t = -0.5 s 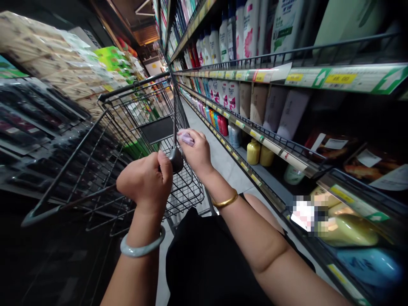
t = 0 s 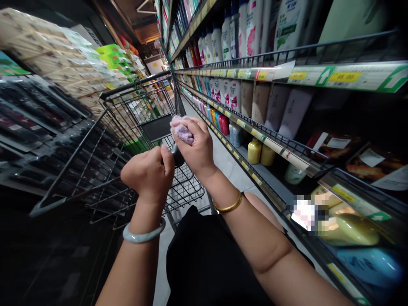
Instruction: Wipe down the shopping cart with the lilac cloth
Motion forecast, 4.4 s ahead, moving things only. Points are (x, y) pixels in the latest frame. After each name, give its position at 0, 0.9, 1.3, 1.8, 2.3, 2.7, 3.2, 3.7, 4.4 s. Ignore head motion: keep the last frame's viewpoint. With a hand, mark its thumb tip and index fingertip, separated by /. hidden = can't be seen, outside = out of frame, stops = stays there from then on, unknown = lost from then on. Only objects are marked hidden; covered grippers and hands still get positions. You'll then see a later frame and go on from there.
lilac cloth: (182, 131) (178, 130) (178, 129) (182, 128) (187, 130) (189, 128) (190, 133) (179, 130) (155, 140)
black wire shopping cart: (133, 151) (131, 149) (132, 148) (133, 152) (136, 158) (136, 157) (137, 155) (138, 156) (142, 149)
left hand: (163, 148)/(158, 167) (162, 145)/(160, 163) (160, 149)/(157, 169) (156, 162)/(152, 185) (154, 175)/(152, 198) (150, 179)/(151, 201) (149, 181)/(151, 201) (149, 178)/(149, 195) (134, 168)/(133, 188)
right hand: (175, 133)/(173, 127) (172, 132)/(169, 126) (171, 131)/(168, 125) (177, 126)/(176, 122) (183, 128)/(184, 124) (185, 131)/(183, 125) (187, 131)/(186, 127) (170, 131)/(167, 124) (155, 143)/(147, 137)

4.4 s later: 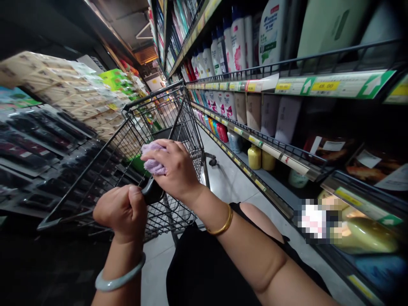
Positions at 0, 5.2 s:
lilac cloth: (154, 159) (191, 146)
black wire shopping cart: (142, 168) (155, 172)
left hand: (135, 189)/(134, 208) (174, 139)/(176, 142)
right hand: (153, 162)/(146, 157) (189, 141)/(191, 139)

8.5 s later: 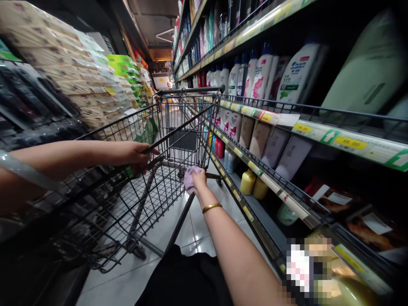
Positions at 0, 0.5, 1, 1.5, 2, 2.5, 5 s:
lilac cloth: hidden hidden hidden (202, 148) (207, 140) (211, 139) (195, 184)
black wire shopping cart: (137, 178) (137, 181) (137, 183) (143, 180) (152, 178) (151, 181) (140, 179)

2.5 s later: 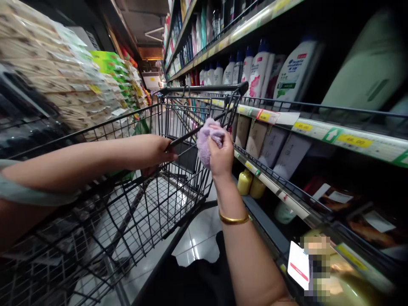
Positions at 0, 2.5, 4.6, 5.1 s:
lilac cloth: (209, 139) (192, 187) (249, 141) (232, 140)
black wire shopping cart: (143, 189) (130, 186) (139, 200) (131, 205)
left hand: (175, 158)/(170, 161) (176, 145)/(174, 148) (164, 179)/(159, 181) (166, 174)/(160, 168)
right hand: (213, 139)/(213, 130) (198, 168)/(196, 169) (248, 142)/(252, 134) (231, 143)/(231, 136)

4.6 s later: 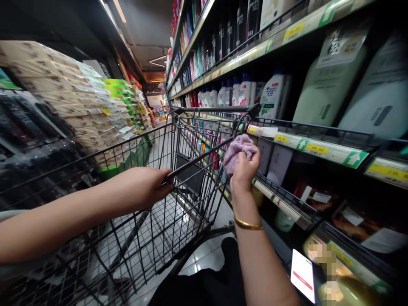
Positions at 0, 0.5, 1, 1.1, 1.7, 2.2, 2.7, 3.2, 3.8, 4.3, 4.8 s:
lilac cloth: (237, 152) (223, 153) (213, 153) (197, 156) (200, 161) (202, 164) (192, 165) (191, 166) (180, 179) (182, 181) (176, 181)
black wire shopping cart: (150, 204) (143, 208) (134, 212) (135, 211) (134, 215) (134, 210) (133, 206) (134, 200) (140, 192) (143, 184) (146, 178)
left hand: (170, 186)/(165, 189) (171, 182)/(166, 178) (103, 208)/(90, 233) (103, 205)/(86, 237) (100, 204)/(96, 227) (106, 197)/(104, 220) (101, 190)/(93, 219) (102, 183)/(96, 206) (103, 177)/(96, 197) (106, 171)/(93, 192) (175, 143)/(171, 139)
right hand: (236, 153)/(239, 147) (223, 155)/(222, 149) (209, 160)/(206, 153) (201, 163)/(197, 157) (199, 168)/(197, 162) (200, 169)/(198, 162) (191, 171)/(186, 164) (187, 172)/(183, 167) (179, 185)/(175, 182) (183, 189)/(178, 184) (180, 186)/(173, 183)

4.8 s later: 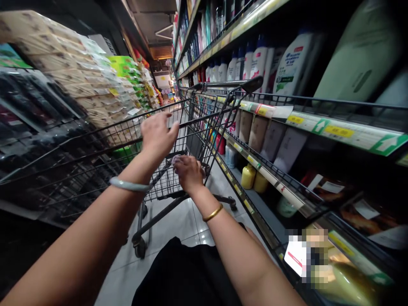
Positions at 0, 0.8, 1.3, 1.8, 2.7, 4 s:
lilac cloth: (178, 162) (185, 158) (176, 158) (170, 148) (229, 120) (183, 204)
black wire shopping cart: (147, 157) (151, 158) (140, 162) (141, 160) (132, 165) (127, 181)
left hand: (174, 122)/(170, 118) (184, 123)/(181, 131) (165, 130)/(164, 142) (151, 132)/(150, 149) (135, 142)/(133, 164) (149, 138)/(147, 157)
right hand: (181, 167)/(174, 164) (181, 166)/(175, 163) (173, 168)/(168, 167) (177, 154)/(169, 152) (225, 133)/(212, 124) (170, 221)/(173, 225)

